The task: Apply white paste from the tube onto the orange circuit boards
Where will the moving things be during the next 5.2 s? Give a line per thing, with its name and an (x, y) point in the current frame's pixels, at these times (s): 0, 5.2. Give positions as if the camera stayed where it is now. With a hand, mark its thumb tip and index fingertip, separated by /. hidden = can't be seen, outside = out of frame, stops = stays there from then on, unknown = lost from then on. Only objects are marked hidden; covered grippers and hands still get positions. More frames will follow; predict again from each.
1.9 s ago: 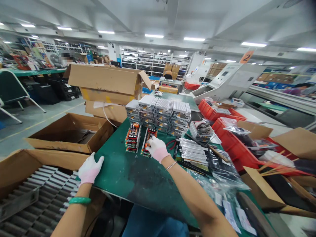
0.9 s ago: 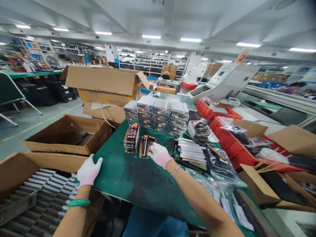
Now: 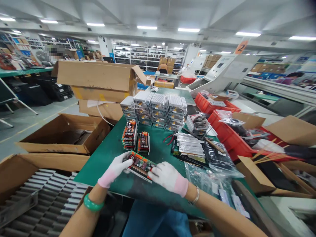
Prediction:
right hand: (153, 175)/(148, 174) (166, 170)/(168, 165)

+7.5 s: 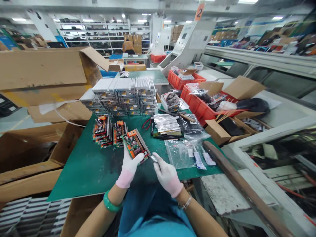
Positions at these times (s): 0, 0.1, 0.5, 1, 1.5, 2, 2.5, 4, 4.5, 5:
orange circuit board: (136, 146) (136, 145) (133, 145) (134, 146) (131, 148) (137, 156) (137, 156) (140, 155) (126, 144) (90, 125)
bunch of thin board edge strips: hidden hidden (146, 135) (146, 135) (146, 135) (152, 155) (149, 150) (135, 172) stops
small metal hand tool: (154, 159) (153, 159) (157, 153) (151, 159) (167, 146) (151, 144) (147, 145) (152, 138) (140, 134) (126, 130)
left hand: (143, 152)/(129, 139) (145, 152)/(129, 139) (139, 151)/(124, 138) (143, 152)/(126, 139) (138, 156)/(122, 143) (141, 168)/(133, 146) (138, 167)/(133, 146) (142, 171)/(134, 147) (131, 154)/(123, 140) (85, 127)/(83, 120)
right hand: (156, 163)/(152, 154) (155, 164)/(152, 153) (160, 156)/(157, 147) (153, 161)/(150, 152) (165, 152)/(162, 148) (155, 153)/(151, 139) (151, 157)/(152, 138) (150, 144)/(147, 141) (131, 166)/(127, 155) (124, 134)/(123, 132)

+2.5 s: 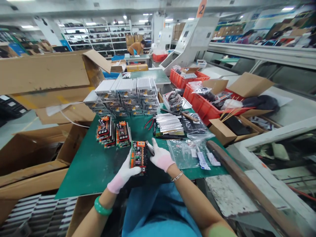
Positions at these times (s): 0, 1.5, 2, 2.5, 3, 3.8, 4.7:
orange circuit board: (139, 157) (142, 155) (128, 144) (93, 126) (101, 125) (104, 130) (104, 130)
bunch of thin board edge strips: (150, 150) (135, 173) (135, 173) (135, 173) (135, 173) (149, 160) (118, 211)
small metal hand tool: (149, 145) (154, 138) (141, 134) (127, 130) (140, 139) (157, 151) (125, 200)
left hand: (140, 168)/(135, 147) (144, 171)/(136, 148) (133, 154)/(125, 141) (88, 128)/(86, 122) (99, 126)/(98, 122) (141, 172)/(143, 161) (119, 200)/(126, 205)
right hand: (153, 158)/(154, 139) (152, 144)/(149, 141) (133, 166)/(129, 155) (126, 134)/(125, 133) (128, 133)/(128, 130) (154, 154)/(158, 154) (121, 206)/(122, 206)

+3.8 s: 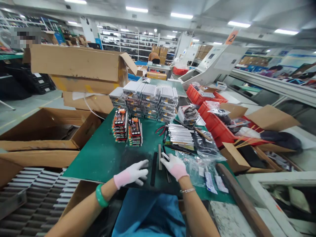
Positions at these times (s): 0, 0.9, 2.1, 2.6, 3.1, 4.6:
orange circuit board: hidden hidden hidden hidden outside (139, 149)
bunch of thin board edge strips: (160, 162) (120, 203) outside outside hidden hidden
small metal hand tool: (165, 157) (128, 195) (139, 175) (140, 175) (123, 186) (170, 153)
left hand: (150, 171)/(152, 162) (124, 192)/(128, 200) unknown
right hand: (162, 159)/(166, 160) (123, 199)/(123, 199) (135, 176)/(138, 169) (135, 176)/(139, 170) (120, 191)/(121, 186) (169, 157)/(167, 149)

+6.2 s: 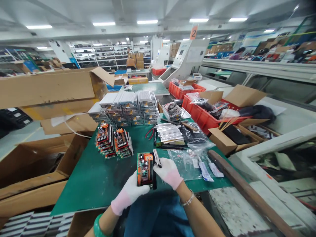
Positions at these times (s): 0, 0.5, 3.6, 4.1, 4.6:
orange circuit board: (146, 170) (148, 170) (120, 134) stops
small metal hand tool: (157, 158) (169, 156) hidden hidden hidden
left hand: (149, 187)/(149, 172) (149, 178)/(144, 162) (121, 141)/(118, 139) unknown
right hand: (158, 164)/(160, 169) (165, 163)/(169, 168) unknown

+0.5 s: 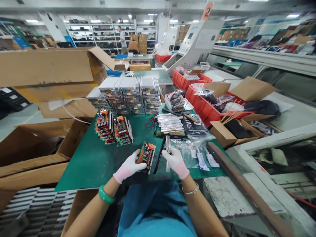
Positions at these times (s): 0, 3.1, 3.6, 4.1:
orange circuit board: (146, 157) (119, 121) (119, 123) (120, 123)
stack of orange circuit boards: (105, 126) (105, 126) (105, 126) (95, 127)
left hand: (147, 164)/(142, 150) (120, 128)/(118, 125) unknown

